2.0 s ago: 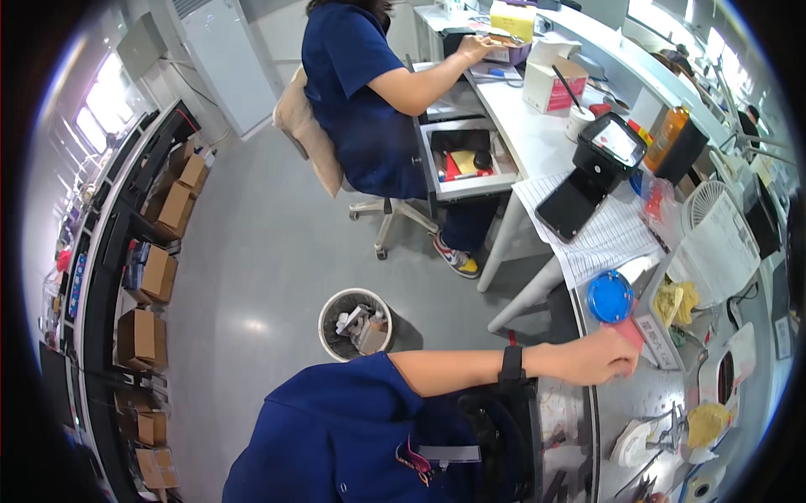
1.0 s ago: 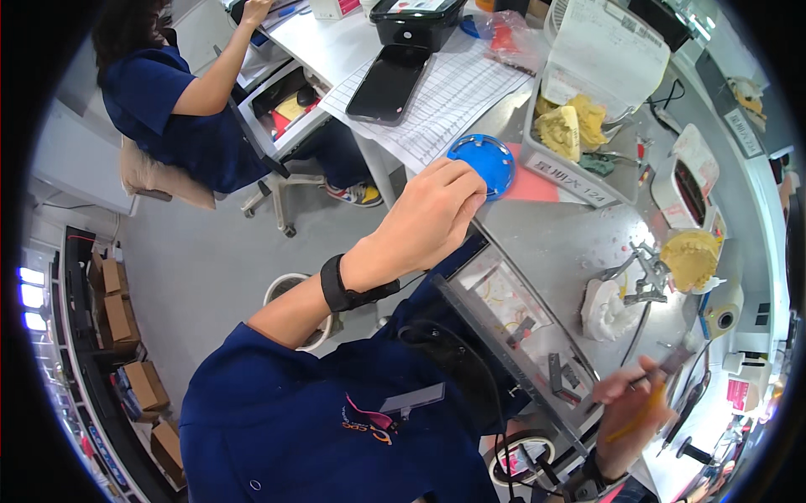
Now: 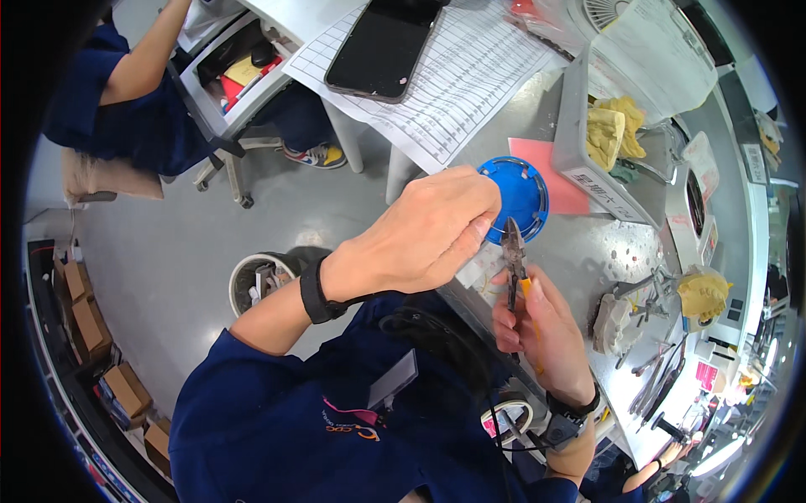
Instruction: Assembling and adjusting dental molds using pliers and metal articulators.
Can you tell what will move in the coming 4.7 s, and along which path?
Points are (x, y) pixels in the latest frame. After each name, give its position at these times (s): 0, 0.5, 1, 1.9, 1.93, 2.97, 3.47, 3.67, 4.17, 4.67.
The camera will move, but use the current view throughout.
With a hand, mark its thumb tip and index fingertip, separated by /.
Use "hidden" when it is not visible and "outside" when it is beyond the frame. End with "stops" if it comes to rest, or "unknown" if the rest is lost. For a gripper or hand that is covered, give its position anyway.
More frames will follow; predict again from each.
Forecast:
yellow-handled wire cutters: (518, 270) (491, 265) (653, 385) (657, 351) stops
steel bending pliers: hidden (658, 388) (658, 388) (660, 382) (661, 381) (547, 421) (447, 433) (544, 405) (569, 390) (568, 398)
short thin metal wire: hidden hidden hidden hidden hidden (529, 345) (498, 329) (528, 347) (539, 370) (540, 343)
left hand: (486, 225)/(478, 221) (476, 225)/(471, 218) (500, 217)/(485, 215) (625, 330)/(621, 324) (625, 329)/(622, 323) (525, 348)/(527, 342) (493, 330)/(492, 329) (524, 345)/(524, 342) (531, 379)/(539, 372) (530, 350)/(537, 343)
right hand: (537, 278)/(494, 287) (469, 296)/(489, 307) (619, 393)/(633, 379) (649, 391)/(654, 396) (649, 389)/(653, 395) unknown

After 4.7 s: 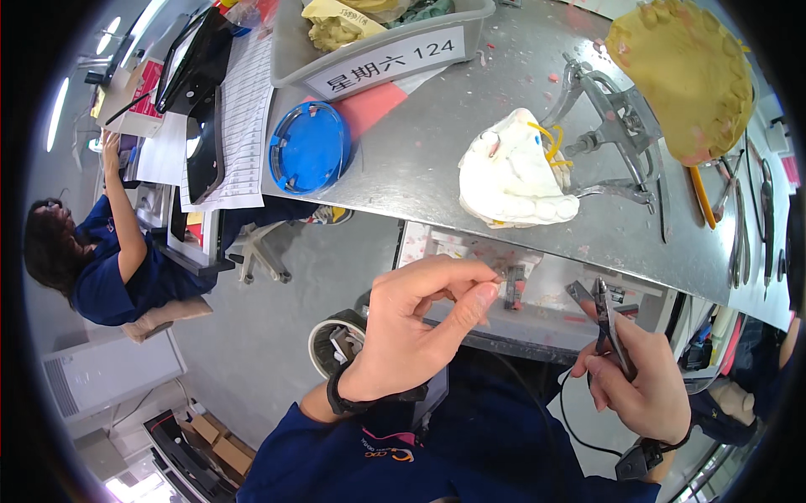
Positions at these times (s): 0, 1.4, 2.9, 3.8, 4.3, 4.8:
steel bending pliers: (608, 327) (561, 319) (543, 349) (558, 344) stops
short thin metal wire: (501, 279) (528, 300) (505, 371) (551, 377) (554, 368) (578, 374)
left hand: (489, 295)/(495, 281) (512, 315)/(516, 297) (498, 390)/(516, 332) (547, 391)/(540, 341) (550, 380)/(536, 344) (562, 382)/(552, 336)
right hand: (592, 369)/(582, 331) (582, 349)/(568, 310) (522, 359)/(523, 345) (527, 331)/(542, 332) (518, 339)/(541, 339) (510, 335)/(545, 332)

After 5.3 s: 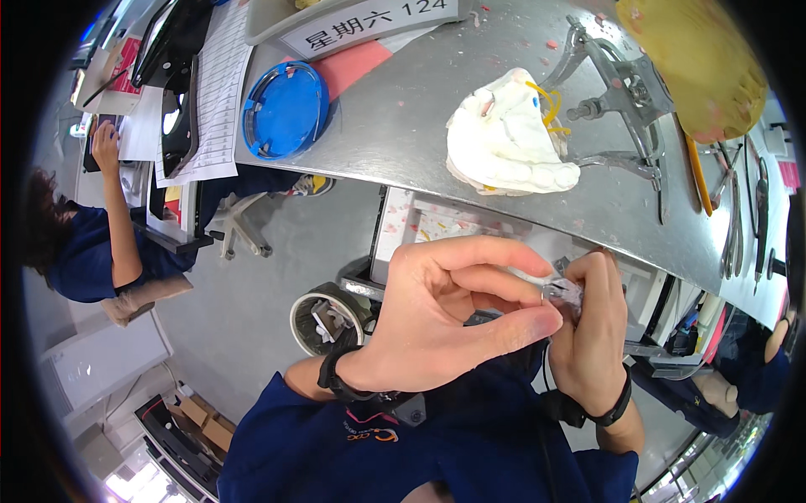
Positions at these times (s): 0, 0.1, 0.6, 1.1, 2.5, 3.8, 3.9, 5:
yellow-handled wire cutters: (699, 171) (699, 171) (699, 171) (699, 171) (699, 171) (699, 171) (699, 171) (756, 292)
steel bending pliers: (565, 294) (599, 292) (659, 297) (654, 274) (687, 254) (691, 206) (690, 192) (687, 177)
short thin metal wire: (543, 296) (541, 287) (548, 250) (555, 208) (561, 188) hidden hidden hidden
left hand: (543, 329)/(538, 254) (542, 318)/(534, 244) (501, 279)/(482, 244) (497, 207)/(515, 153) (526, 218)/(530, 166) (551, 315)/(557, 311) (548, 311)/(555, 307) (506, 282)/(491, 253)
right hand: (559, 303)/(571, 287) (560, 301)/(574, 290) (582, 243)/(593, 238) (595, 207)/(599, 213) (576, 199)/(593, 166) (677, 222)/(697, 205) (687, 205)/(707, 191) (744, 321)/(732, 262)

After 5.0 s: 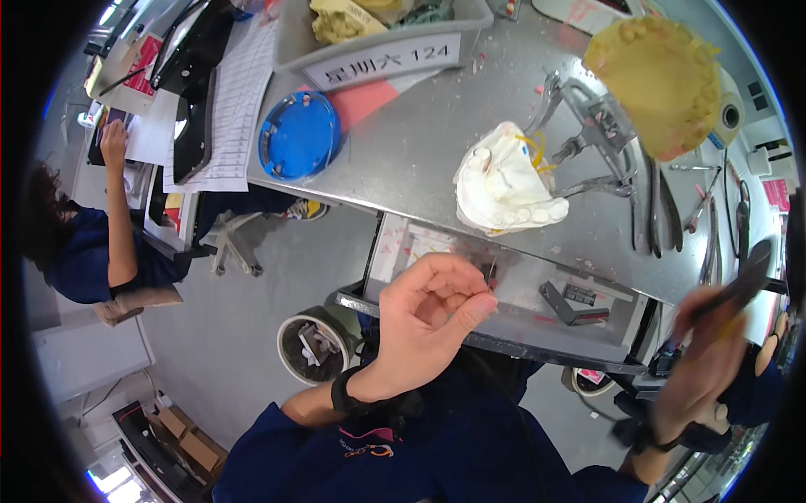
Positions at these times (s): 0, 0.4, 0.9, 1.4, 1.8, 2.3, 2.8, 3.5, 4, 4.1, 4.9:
yellow-handled wire cutters: (730, 302) (602, 289) (605, 269) (596, 307) (545, 318) (544, 311) (527, 282) (534, 298) (640, 190) (630, 177) (630, 177)
short thin metal wire: hidden (528, 319) (535, 326) (521, 287) (516, 273) (515, 276) (504, 262) hidden hidden hidden (550, 219)
left hand: (490, 303)/(477, 277) (517, 343)/(507, 303) (512, 352)/(521, 337) (508, 321)/(509, 311) (507, 302)/(505, 293) (504, 294)/(502, 285) (498, 276)/(501, 270) (486, 281)/(484, 275) (527, 296)/(524, 320) (529, 295)/(524, 329) (499, 250)/(496, 212)
right hand: (719, 330)/(707, 278) (543, 319)/(555, 296) (539, 310)/(561, 282) (564, 330)/(569, 300) (533, 345)/(533, 319) (536, 333)/(539, 314) (535, 301)/(535, 296) (541, 324)/(554, 308) (642, 185)/(662, 162) (649, 186)/(667, 164) (575, 210)/(591, 199)

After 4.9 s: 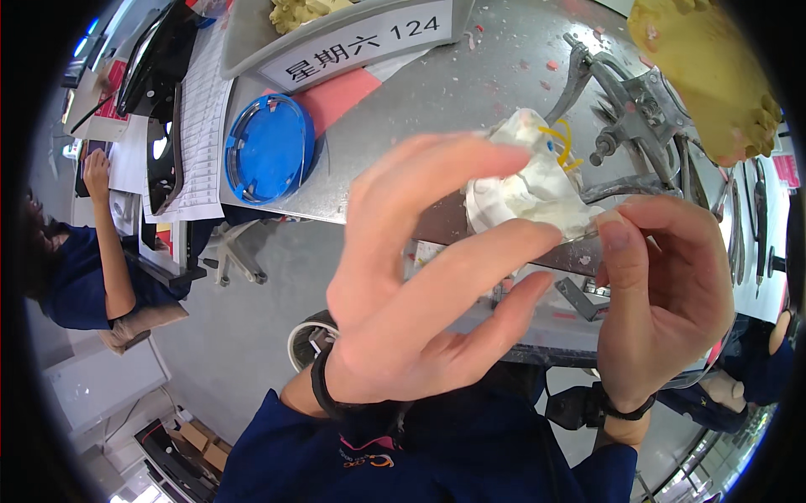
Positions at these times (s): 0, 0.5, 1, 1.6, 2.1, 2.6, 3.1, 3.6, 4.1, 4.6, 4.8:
short thin metal wire: (583, 231) (573, 235) (567, 236) (562, 235) (563, 235) (562, 234) (560, 230) (562, 232) (562, 233) (563, 231) (580, 230)
left hand: (523, 270)/(521, 232) (512, 251)/(538, 205) (529, 255)/(542, 214) (530, 259)/(539, 214) (528, 260)/(536, 216) (528, 260)/(534, 215) (520, 260)/(536, 217) (523, 258)/(535, 215) (525, 259)/(534, 214) (525, 261)/(540, 218) (530, 265)/(545, 222)
right hand: (612, 221)/(632, 207) (602, 223)/(624, 205) (580, 233)/(598, 204) (587, 237)/(603, 206) (587, 237)/(605, 205) (582, 233)/(596, 199) (574, 233)/(590, 197) (581, 232)/(593, 198) (581, 233)/(595, 198) (581, 234)/(599, 193) (655, 250)/(675, 204)

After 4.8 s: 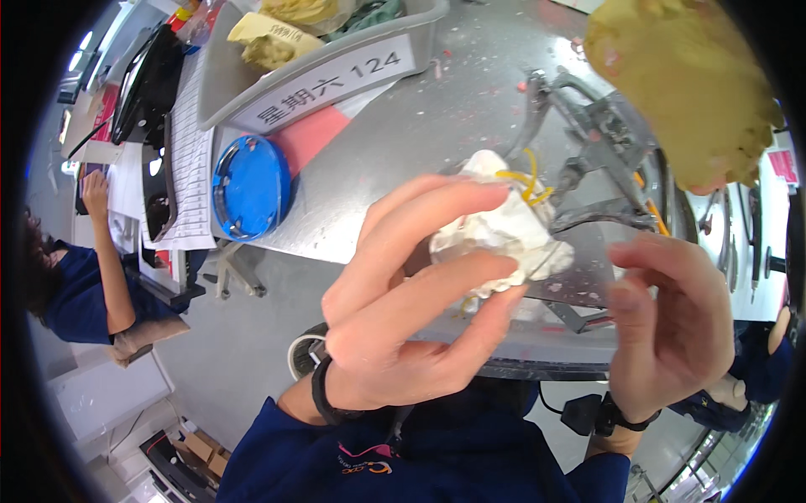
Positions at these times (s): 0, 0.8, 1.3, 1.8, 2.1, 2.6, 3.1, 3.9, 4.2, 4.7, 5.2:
steel bending pliers: (678, 207) (678, 207) (719, 193) (777, 279) (719, 262) (697, 204) (713, 210) (716, 221) (717, 221) (722, 228) (724, 227)
metal articulator with white and yellow dental molds: (592, 163) (554, 161) (591, 147) (586, 149) (579, 145) (585, 143) (587, 142) stops
short thin metal wire: (543, 262) (508, 262) (548, 253) (550, 255) (542, 249) (541, 260) (542, 264) stops
left hand: (494, 295)/(503, 258) (483, 287)/(486, 266) (508, 284)/(509, 260) (505, 290)/(510, 256) (500, 281)/(502, 249) (502, 288)/(512, 254) (502, 284)/(507, 255) (504, 283)/(505, 256) (504, 281)/(506, 255) (506, 282)/(508, 255) (507, 288)/(509, 257)
right hand: (620, 282)/(642, 234) (676, 216)/(694, 208) (699, 204)/(703, 202) (755, 266)/(759, 252) (578, 283)/(627, 272) (558, 262)/(605, 238) (561, 265)/(610, 237) (560, 267)/(615, 239) (566, 258)/(616, 239) stops

